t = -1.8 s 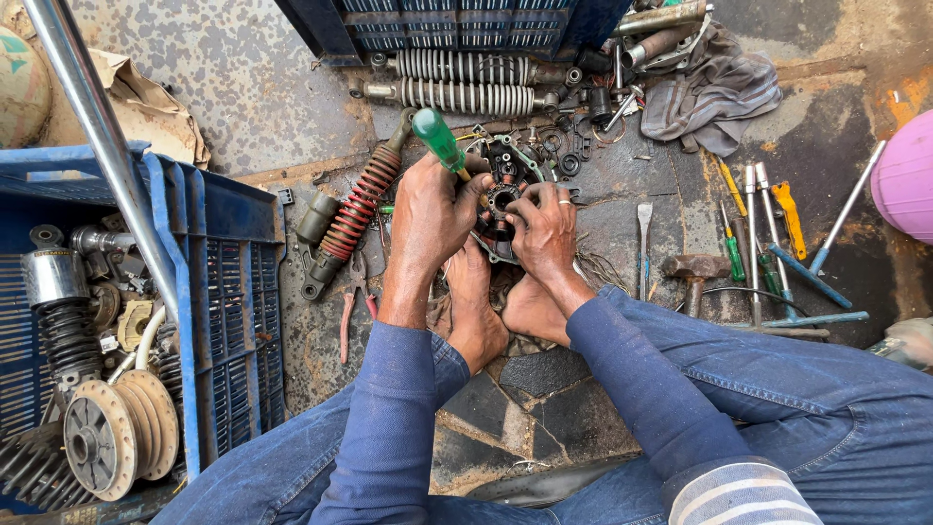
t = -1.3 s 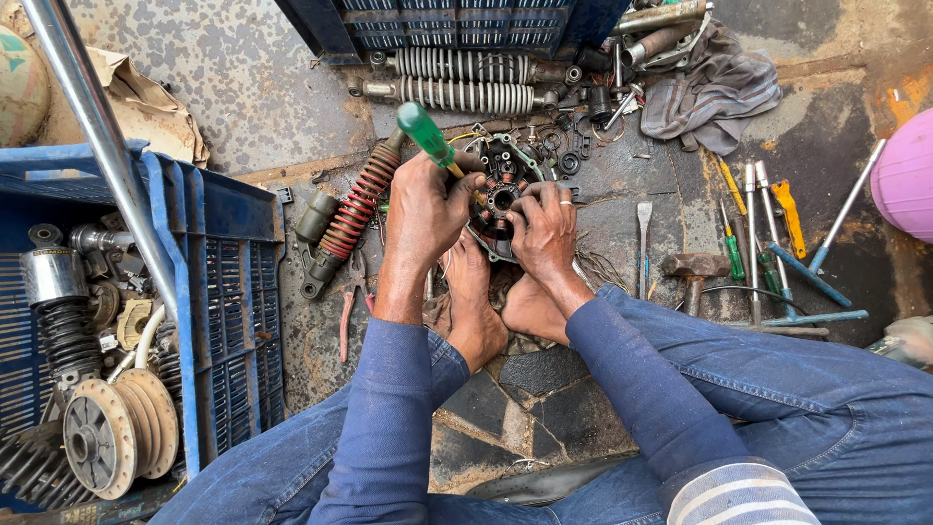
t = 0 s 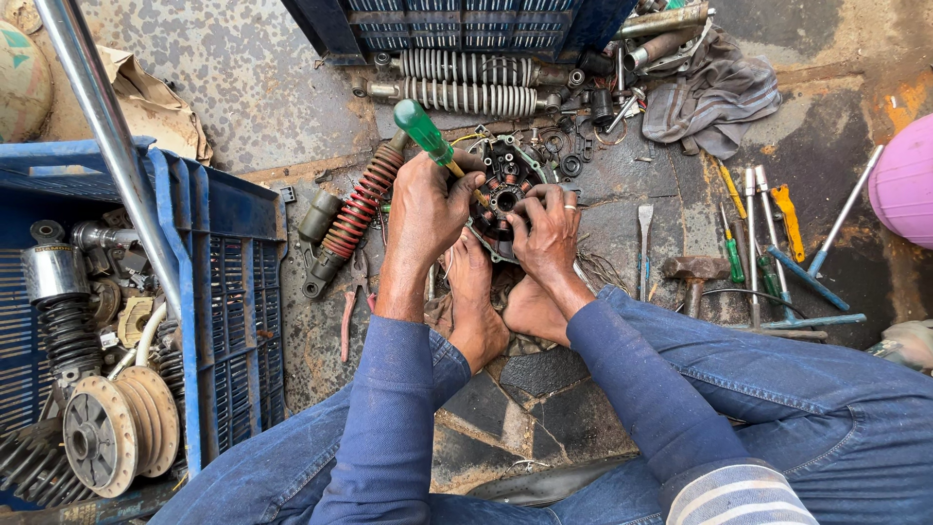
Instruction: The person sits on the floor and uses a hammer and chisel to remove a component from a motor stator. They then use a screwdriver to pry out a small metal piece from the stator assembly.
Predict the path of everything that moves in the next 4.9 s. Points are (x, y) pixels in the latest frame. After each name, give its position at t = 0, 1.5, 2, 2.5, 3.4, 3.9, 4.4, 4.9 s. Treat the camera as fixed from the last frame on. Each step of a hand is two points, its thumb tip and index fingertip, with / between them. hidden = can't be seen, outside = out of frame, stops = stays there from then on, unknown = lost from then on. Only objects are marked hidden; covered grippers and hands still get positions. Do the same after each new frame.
long screwdriver with green handle and yellow shaft: (452, 168) (449, 169) (451, 169) (451, 169) (466, 173) (504, 187) (510, 189) (514, 190)
left hand: (477, 178)/(472, 167) (476, 179)/(469, 167) (477, 180)/(469, 168) (477, 179)/(470, 167) (489, 184)/(484, 172) (525, 195)/(523, 176) (514, 195)/(523, 163) (517, 197)/(524, 168)
right hand: (510, 219)/(518, 209) (508, 220)/(515, 210) (506, 224)/(517, 203) (508, 216)/(516, 212) (657, 127)/(662, 114) (523, 235)/(535, 129) (539, 190)/(505, 155) (536, 193)/(512, 156)

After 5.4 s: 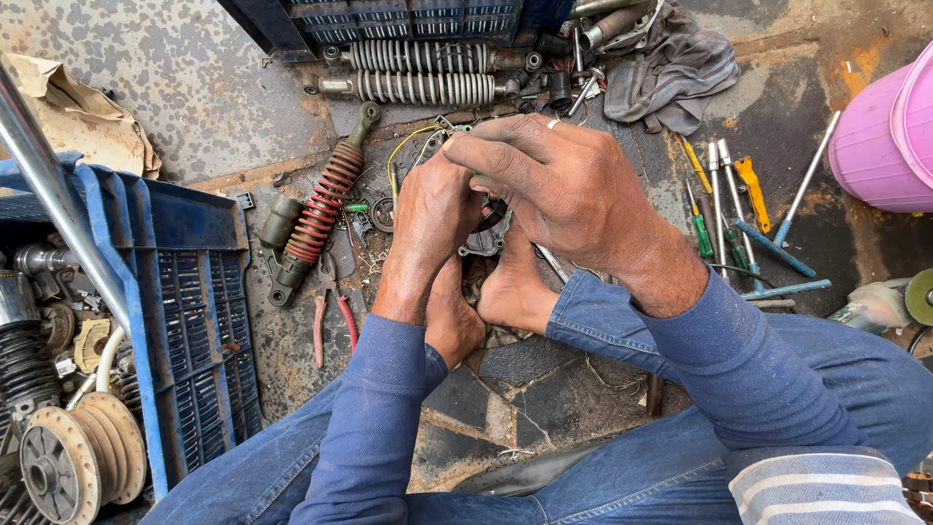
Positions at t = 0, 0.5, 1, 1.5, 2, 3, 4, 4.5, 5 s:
long screwdriver with green handle and yellow shaft: (475, 184) (481, 166) (485, 151) (472, 153) (470, 143) (477, 147) (478, 141) (478, 135) (473, 143)
left hand: (481, 186)/(481, 160) (482, 180)/(487, 162) (492, 166)/(494, 143) (490, 166)/(485, 143) (492, 155)/(481, 141) (503, 150)/(485, 121) (501, 156)/(481, 124) (486, 142)/(472, 122) (494, 153)/(471, 139)
right hand: (488, 180)/(456, 144) (472, 175)/(460, 130) (490, 145)/(459, 119) (473, 143)/(458, 108) (472, 138)/(447, 99) (456, 145)/(456, 117) (472, 128)/(463, 100) (448, 153)/(454, 110) (468, 129)/(456, 108)

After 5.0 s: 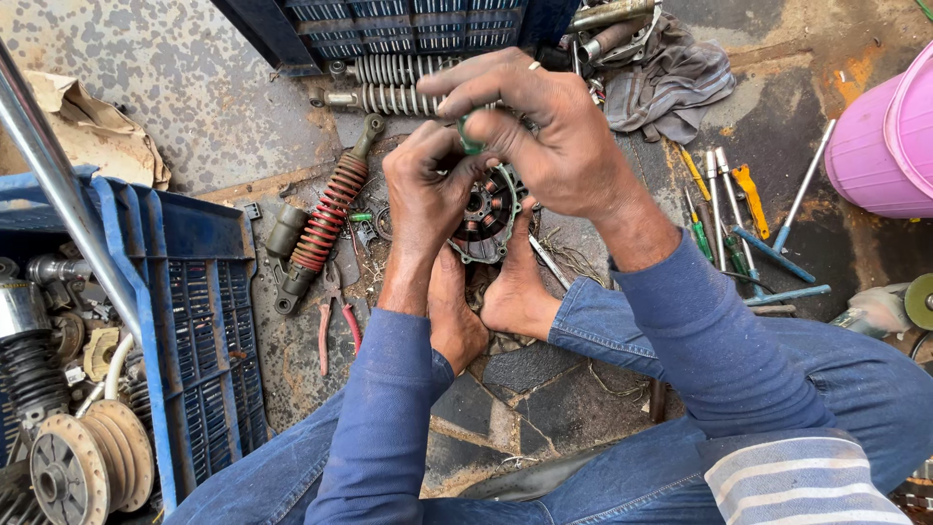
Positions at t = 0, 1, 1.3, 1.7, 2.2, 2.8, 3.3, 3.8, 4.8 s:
long screwdriver with green handle and yellow shaft: (472, 146) (481, 145) (480, 144) (482, 145) (480, 139) (484, 145) (475, 148) (481, 148) (353, 157)
left hand: (492, 157)/(470, 143) (482, 156)/(464, 153) (485, 162)/(476, 151) (479, 160)/(475, 149) (487, 166)/(486, 143) (489, 163)/(480, 141) (487, 162)/(466, 158) (489, 171)/(482, 145) (409, 130)/(382, 167)
right hand: (468, 131)/(456, 111) (453, 165)/(479, 121) (461, 153)/(485, 121) (463, 155)/(486, 132) (468, 144)/(476, 127) (464, 154)/(472, 131) (453, 167)/(470, 139) (468, 158)/(471, 132) (489, 195)/(496, 177)

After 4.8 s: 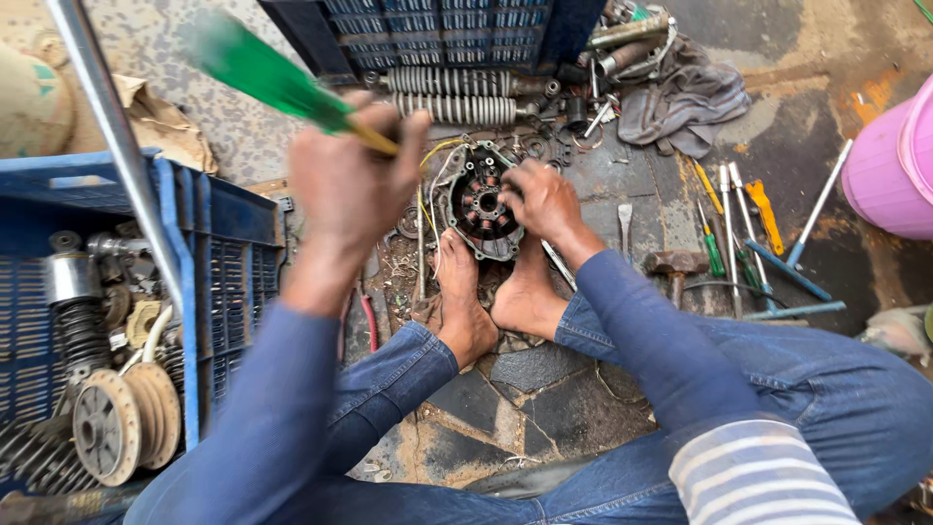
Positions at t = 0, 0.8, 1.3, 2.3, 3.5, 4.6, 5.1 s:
long screwdriver with green handle and yellow shaft: (372, 137) (103, 287) (99, 290) (145, 271) (129, 276) (148, 278) (158, 284)
left hand: (422, 115)/(397, 148) (235, 233)/(198, 307) (229, 237)/(195, 313) (242, 232)/(214, 300) (248, 237)/(234, 292) (254, 236)/(218, 308) (248, 241)/(209, 311)
right hand: (499, 195)/(506, 178) (491, 190)/(499, 182) (493, 186)/(498, 179) (488, 202)/(497, 184) (489, 199)/(506, 184) (496, 190)/(501, 183) (597, 151)/(598, 147)

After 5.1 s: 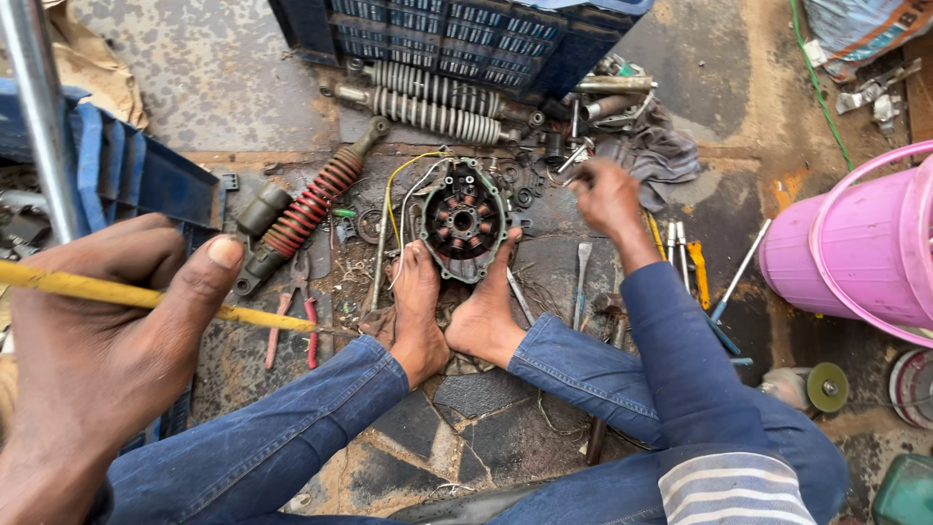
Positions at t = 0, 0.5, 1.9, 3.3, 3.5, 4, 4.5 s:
long screwdriver with green handle and yellow shaft: (95, 289) (119, 284) (83, 274) (301, 277) (303, 288) stops
round stator with copper coils and wires: (462, 220) (462, 220) (472, 205) (468, 196) (468, 204) (469, 226) (481, 282)
left hand: (227, 246)/(160, 327) (240, 241)/(172, 323) (252, 254)/(187, 325) (301, 286)/(287, 289) (343, 276)/(312, 276) (442, 176)/(432, 172) (447, 182)/(431, 178)
right hand: (575, 187)/(576, 183) (599, 166)/(605, 157) (463, 236)/(487, 173) (456, 225)/(480, 166) (459, 235)/(480, 173) (462, 255)/(476, 193) (487, 313)/(480, 248)

